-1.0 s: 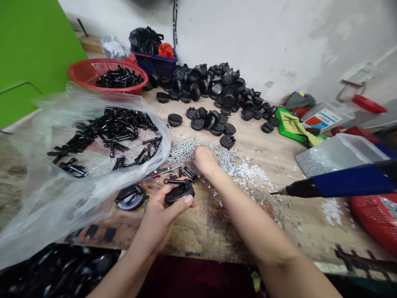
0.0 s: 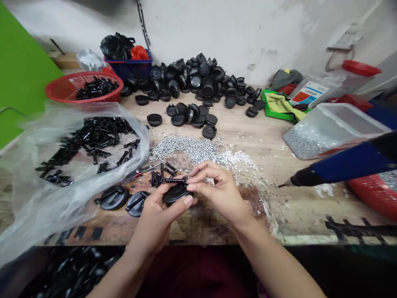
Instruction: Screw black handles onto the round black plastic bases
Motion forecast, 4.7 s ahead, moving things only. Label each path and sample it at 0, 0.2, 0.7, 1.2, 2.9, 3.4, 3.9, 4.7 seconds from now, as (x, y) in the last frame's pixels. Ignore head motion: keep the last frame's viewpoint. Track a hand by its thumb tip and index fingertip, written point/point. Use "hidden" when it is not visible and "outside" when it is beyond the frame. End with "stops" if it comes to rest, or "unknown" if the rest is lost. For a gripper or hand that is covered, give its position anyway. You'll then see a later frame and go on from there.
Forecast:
blue and black electric screwdriver: (355, 161) (355, 161) (355, 161) (355, 161) hidden hidden (374, 288) outside
round black base with handle: (176, 193) (179, 197) (192, 206) (202, 208) (202, 208) (201, 207) (204, 208) (202, 212)
left hand: (191, 196)/(186, 180) (197, 203)/(188, 181) (208, 214)/(201, 195) (218, 216)/(211, 197) (213, 209)/(210, 206) (213, 210)/(210, 205) (221, 211)/(213, 207) (218, 217)/(213, 212)
right hand: (188, 186)/(190, 186) (191, 192)/(196, 191) (201, 206)/(195, 184) (210, 205)/(205, 188) (279, 201)/(343, 177) unknown

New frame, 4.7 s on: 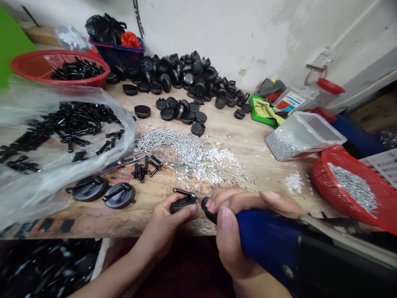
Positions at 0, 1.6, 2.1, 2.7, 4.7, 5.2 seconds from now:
blue and black electric screwdriver: (298, 250) (291, 215) (317, 193) (316, 141) stops
round black base with handle: (183, 203) (182, 212) (184, 208) (183, 206) hidden hidden
left hand: (198, 207)/(194, 203) (198, 217)/(193, 211) (198, 213)/(194, 206) (197, 215)/(194, 203) (103, 222)/(125, 200) (186, 115)/(185, 108)
right hand: (218, 212)/(259, 196) (214, 202)/(243, 192) (239, 181)/(275, 159) (209, 216)/(209, 200) (83, 212)/(76, 209) (195, 126)/(201, 122)

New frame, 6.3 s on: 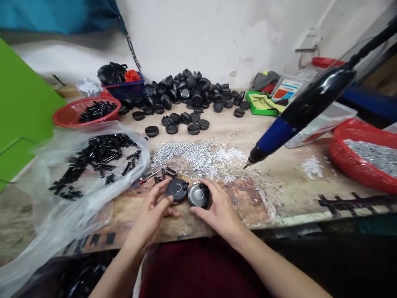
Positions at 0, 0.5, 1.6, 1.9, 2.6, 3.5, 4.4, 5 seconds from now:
round black plastic base: (199, 195) (200, 205) stops
round black plastic base: (177, 190) (184, 206) (186, 207) (179, 202) stops
black crank handle: hidden hidden hidden hidden hidden (176, 181) (194, 195) (206, 202)
left hand: (175, 194)/(171, 178) (187, 215)/(184, 194) (191, 215)/(189, 194) (176, 194)/(176, 189) (171, 182)/(171, 182) (176, 183)/(178, 173) (189, 204)/(195, 189) (200, 205)/(203, 203)
right hand: (195, 206)/(198, 180) (205, 201)/(200, 197) (222, 190)/(218, 181) (229, 181)/(225, 183) (224, 177)/(224, 179) (198, 185)/(199, 183) (197, 193)/(200, 185) (207, 208)/(206, 196)

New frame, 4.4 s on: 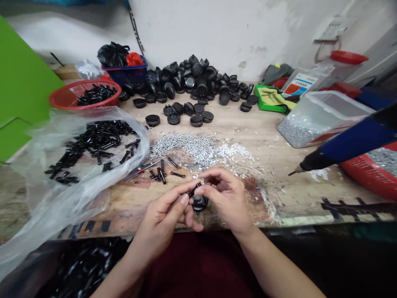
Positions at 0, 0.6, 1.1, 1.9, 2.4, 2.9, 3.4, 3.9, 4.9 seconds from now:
round black plastic base: (200, 202) (201, 199) (202, 199) (201, 199) (205, 203) (204, 208) (205, 205) (206, 206) (203, 212)
black crank handle: (194, 190) (206, 197) (208, 197) hidden hidden hidden hidden hidden hidden
left hand: (188, 198)/(195, 183) (199, 200)/(202, 198) (203, 201)/(209, 195) (202, 203)/(205, 202) (199, 199)/(201, 190) (197, 204)/(200, 196) (197, 200)/(196, 193) (198, 201)/(195, 196) (198, 207)/(197, 202)
right hand: (196, 188)/(201, 180) (206, 204)/(206, 191) (206, 200)/(204, 196) (205, 197)/(204, 197) (198, 221)/(208, 184) (195, 221)/(199, 192) (196, 221)/(209, 190) (201, 224)/(207, 192) (196, 228)/(199, 196)

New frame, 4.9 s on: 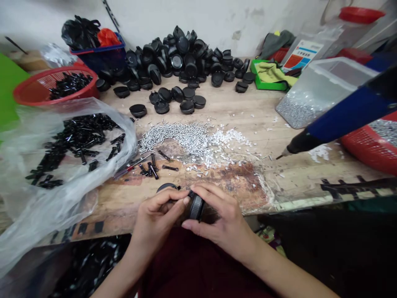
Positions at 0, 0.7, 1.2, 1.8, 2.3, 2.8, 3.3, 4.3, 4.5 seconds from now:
round black plastic base: (195, 207) (200, 204) (197, 189) (210, 174) (206, 177) (207, 179) (214, 177) (213, 187) (214, 189)
black crank handle: hidden hidden hidden (210, 180) (207, 183) (208, 185) (220, 185) (218, 198) (220, 200)
left hand: (189, 203)/(189, 198) (194, 196)/(194, 191) (192, 187)/(187, 182) (178, 164)/(174, 162) (184, 158)/(186, 161) (195, 160)/(192, 162) (206, 173)/(208, 171) (204, 187)/(207, 185) (206, 192)/(214, 189)
right hand: (187, 227)/(189, 192) (190, 228)/(194, 187) (197, 194)/(192, 177) (215, 177)/(214, 163) (212, 180)/(210, 166) (213, 181)/(211, 167) (219, 179)/(217, 164) (219, 186)/(214, 170) (221, 188)/(214, 172)

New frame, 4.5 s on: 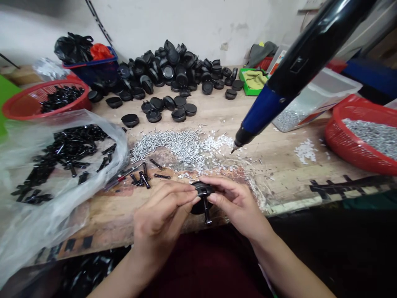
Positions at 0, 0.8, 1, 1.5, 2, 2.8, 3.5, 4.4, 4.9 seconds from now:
blue and black electric screwdriver: (282, 83) (282, 83) (282, 83) (282, 83) (282, 83) (282, 83) (282, 83) (312, 120) hidden
round black plastic base: (200, 198) (197, 196) (191, 196) (123, 180) (118, 186) (156, 192) (186, 198) (191, 206) (188, 207)
black crank handle: (207, 209) (202, 205) (199, 201) (113, 171) (109, 178) (151, 182) (182, 187) (185, 196) (184, 196)
left hand: (193, 201)/(199, 198) (189, 207)/(197, 194) (196, 216)/(193, 187) (123, 178)/(131, 173) (120, 185)/(125, 175) (171, 192)/(164, 176) (202, 201)/(194, 185) (197, 206)/(196, 202) (196, 206)/(194, 202)
right hand: (208, 196)/(201, 180) (203, 196)/(201, 179) (197, 195)/(196, 178) (150, 154)/(145, 158) (146, 151)/(143, 154) (167, 183)/(163, 183) (200, 191)/(199, 192) (232, 150)/(259, 119) unknown

